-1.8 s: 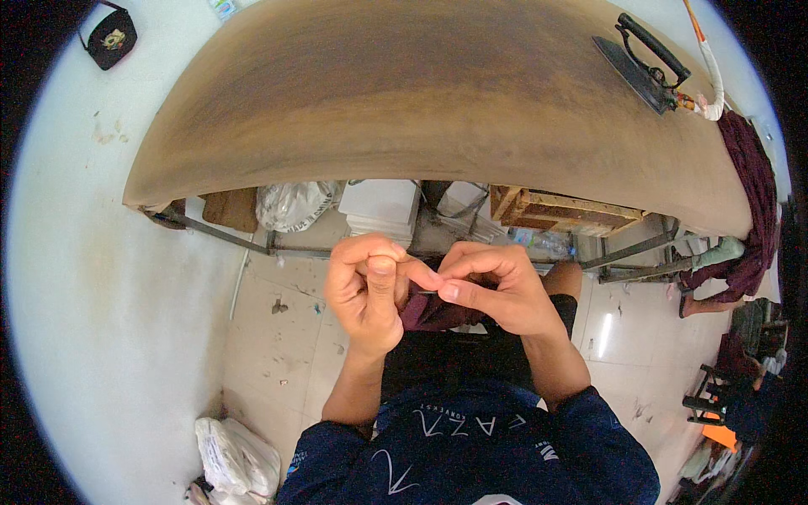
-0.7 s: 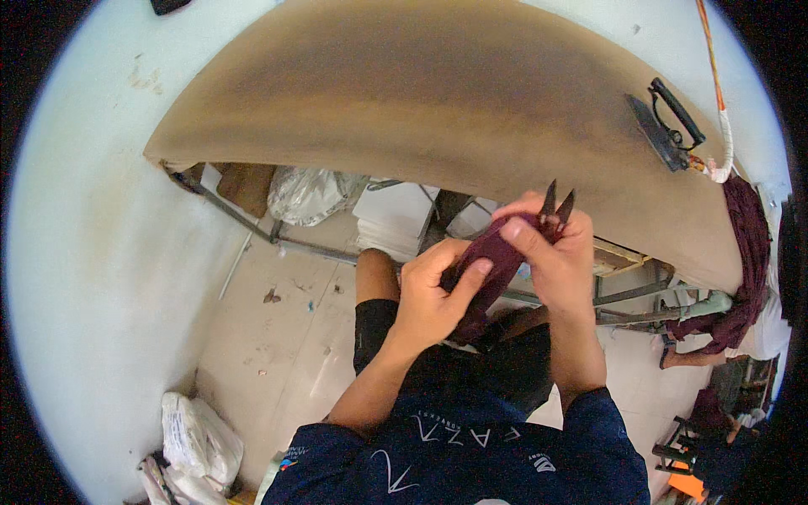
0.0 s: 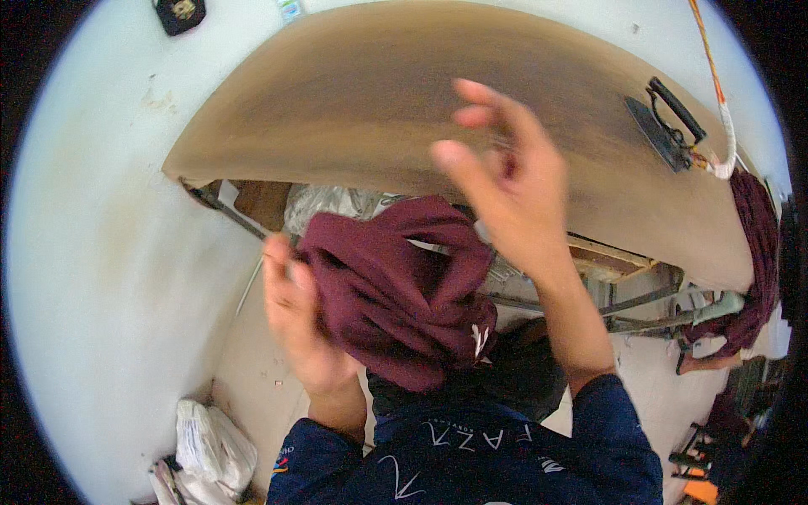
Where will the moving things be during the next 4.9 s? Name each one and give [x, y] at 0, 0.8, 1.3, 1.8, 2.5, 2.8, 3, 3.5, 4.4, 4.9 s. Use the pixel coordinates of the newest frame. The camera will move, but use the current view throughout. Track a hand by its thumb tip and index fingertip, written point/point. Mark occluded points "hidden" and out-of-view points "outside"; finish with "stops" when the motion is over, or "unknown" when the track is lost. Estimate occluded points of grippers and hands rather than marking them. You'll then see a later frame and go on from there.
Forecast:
maroon garment: [394, 290] [501, 286] [526, 286] [521, 271] [488, 307] [487, 301] [485, 303] [506, 305] [389, 294] [292, 324]
black thread snips: [505, 158] [657, 236] hidden hidden [704, 272] [692, 269] [687, 270] [612, 262] [483, 274] hidden
left hand: [297, 264]/[281, 230] [441, 276]/[421, 260] [364, 288]/[356, 281] [346, 258]/[347, 237] [279, 276]/[267, 275] [282, 267]/[269, 270] [269, 270]/[260, 269] [418, 278]/[409, 240] [273, 241]/[304, 227] [97, 319]/[104, 281]
right hand: [448, 152]/[472, 100] [640, 239]/[621, 233] [729, 220]/[728, 201] [723, 219]/[720, 205] [698, 277]/[692, 263] [685, 275]/[677, 263] [676, 271]/[667, 263] [586, 273]/[583, 268] [474, 275]/[475, 264] [402, 319]/[400, 291]

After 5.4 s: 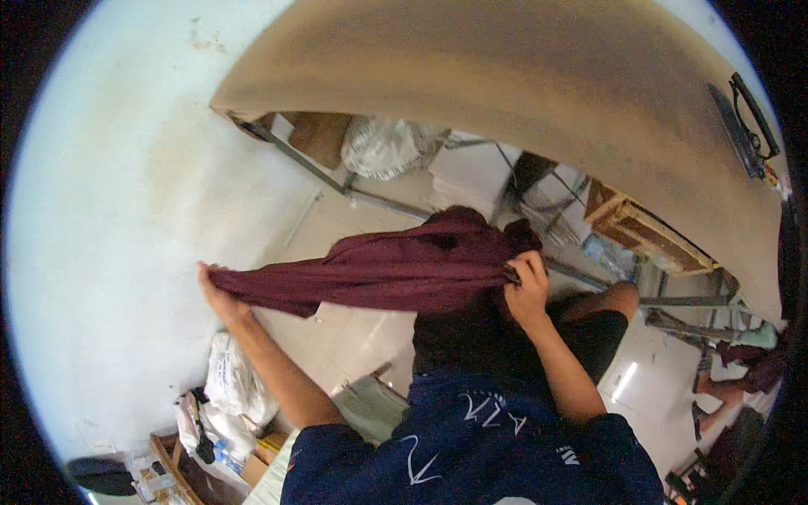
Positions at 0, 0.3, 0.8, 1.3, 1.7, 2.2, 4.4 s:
maroon garment: [391, 268] [415, 272] [410, 266] [469, 259] [453, 246] [452, 243] [446, 248]
black thread snips: hidden hidden hidden [504, 224] [543, 205] [554, 201] [466, 250]
left hand: [198, 266]/[211, 269] [245, 266]/[257, 274] [253, 240]/[263, 253] [471, 255]/[471, 226] [418, 252]/[407, 245] [388, 246]/[383, 245] [443, 251]/[448, 243]
right hand: [512, 280]/[511, 264] [501, 299]/[502, 281] [450, 292]/[453, 280] [488, 238]/[478, 228] [514, 225]/[517, 214] [528, 206]/[536, 205] [474, 264]/[469, 241]

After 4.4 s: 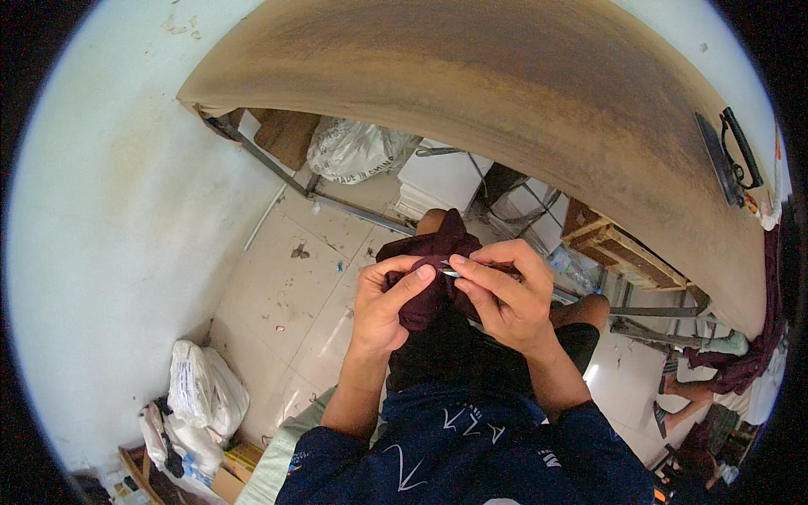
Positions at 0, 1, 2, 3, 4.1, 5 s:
maroon garment: [429, 268] [412, 272] [411, 263] [445, 265] [437, 271] [435, 272]
black thread snips: [452, 270] [496, 262] [495, 255] [531, 240] [475, 270] [479, 276]
left hand: [425, 270]/[430, 262] [359, 245]/[359, 239] [323, 227]/[337, 235] [396, 243]/[377, 264] [402, 267]/[382, 279] [414, 272]/[388, 283]
right hand: [459, 284]/[457, 262] [463, 276]/[475, 259] [468, 272]/[475, 260] [497, 243]/[496, 231] [485, 285]/[485, 262] [489, 286]/[488, 270]

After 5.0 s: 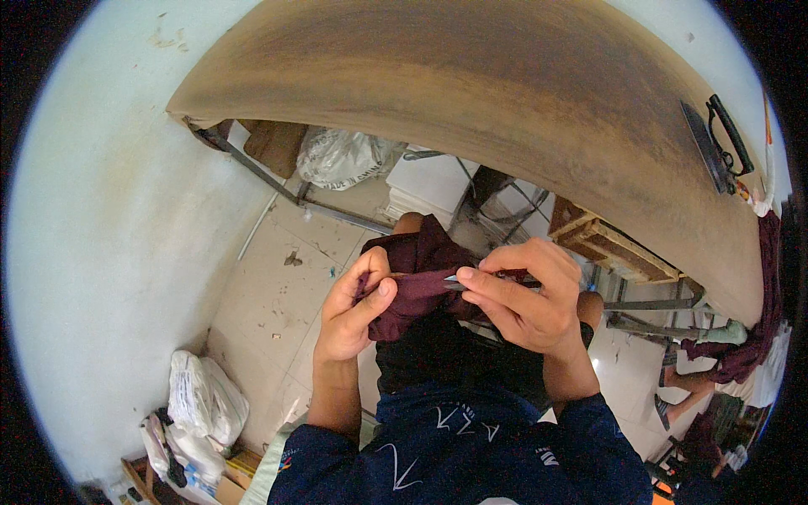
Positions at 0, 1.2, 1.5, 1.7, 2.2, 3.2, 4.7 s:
maroon garment: [414, 280] [412, 284] [399, 282] [403, 280] [435, 278] [444, 291] [447, 294]
black thread snips: [457, 283] [486, 277] [508, 254] [510, 247] [530, 250] [475, 286] [500, 294]
left hand: [393, 281]/[369, 293] [375, 277]/[355, 290] [310, 264]/[305, 273] [309, 262]/[310, 267] [375, 251]/[371, 252] [441, 287]/[449, 279] [439, 288]/[440, 284]
right hand: [469, 293]/[466, 277] [447, 302]/[454, 272] [478, 277]/[487, 266] [479, 270]/[476, 264] [491, 267]/[478, 258] [482, 307]/[484, 277] [458, 318]/[460, 280]

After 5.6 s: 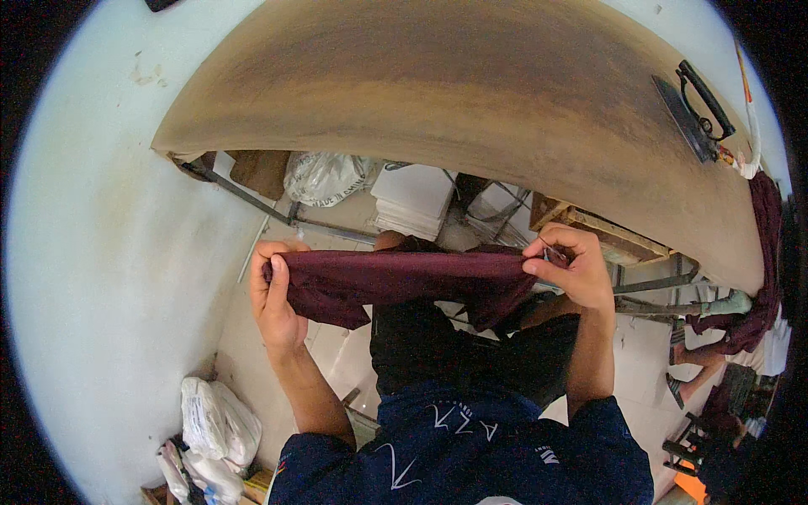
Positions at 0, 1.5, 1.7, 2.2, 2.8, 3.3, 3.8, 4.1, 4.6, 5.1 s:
maroon garment: [404, 280] [367, 294] [359, 293] [357, 295] [346, 301] [372, 289] [412, 281] [413, 285] [467, 290] [495, 295]
black thread snips: [554, 255] [436, 287] [428, 282] [409, 269] [387, 275] [477, 276] [565, 272] [556, 275] [549, 268] [568, 272]
left hand: [276, 255]/[289, 255] [285, 263]/[299, 266] [313, 264]/[323, 269] [302, 264]/[314, 269] [312, 274]/[323, 279] [254, 273]/[265, 273] [262, 260]/[273, 258] [215, 261]/[225, 255] [423, 271]/[414, 237] [484, 309]/[482, 256]
right hand: [526, 270]/[529, 253] [417, 315]/[412, 301] [378, 295]/[375, 268] [391, 310]/[402, 292] [366, 308]/[376, 289] [453, 302]/[463, 290] [516, 274]/[530, 271] [522, 298]/[536, 287] [514, 289]/[508, 280] [522, 294]/[520, 280]

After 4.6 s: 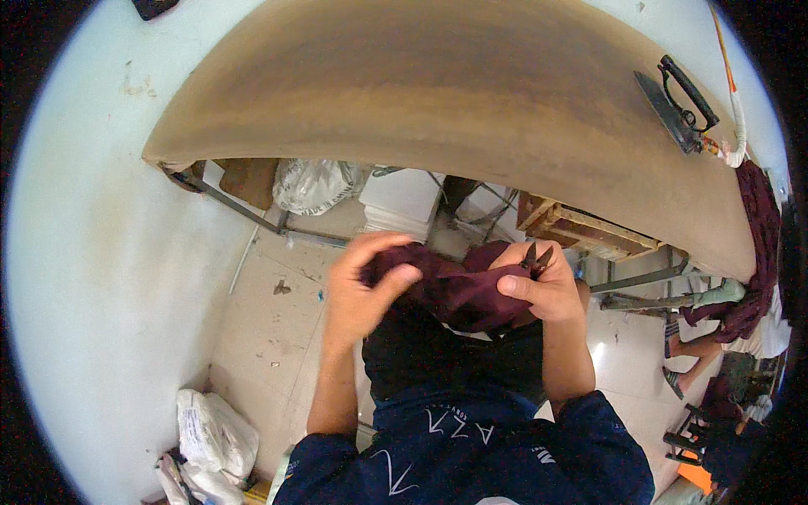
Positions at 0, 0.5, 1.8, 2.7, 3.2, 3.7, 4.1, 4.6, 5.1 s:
maroon garment: [454, 288] [482, 291] [422, 282] [318, 317] [411, 296] [407, 275] [376, 256] [451, 247] [354, 310]
black thread snips: [534, 263] [553, 266] [582, 234] [452, 289] [464, 318] [455, 290] [474, 261] [581, 195] [489, 244]
left hand: [411, 272]/[401, 239] [472, 305]/[468, 254] [291, 292]/[276, 282] [108, 351]/[116, 334] [409, 340]/[389, 304] [394, 254]/[399, 247] [311, 225]/[314, 211] [341, 233]/[354, 225] [327, 257]/[397, 235]
right hand: [501, 285]/[494, 276] [509, 289]/[506, 276] [558, 241]/[551, 233] [435, 318]/[435, 283] [456, 340]/[445, 311] [435, 308]/[439, 285] [453, 263]/[451, 265] [572, 194]/[555, 186] [475, 242]/[484, 231]

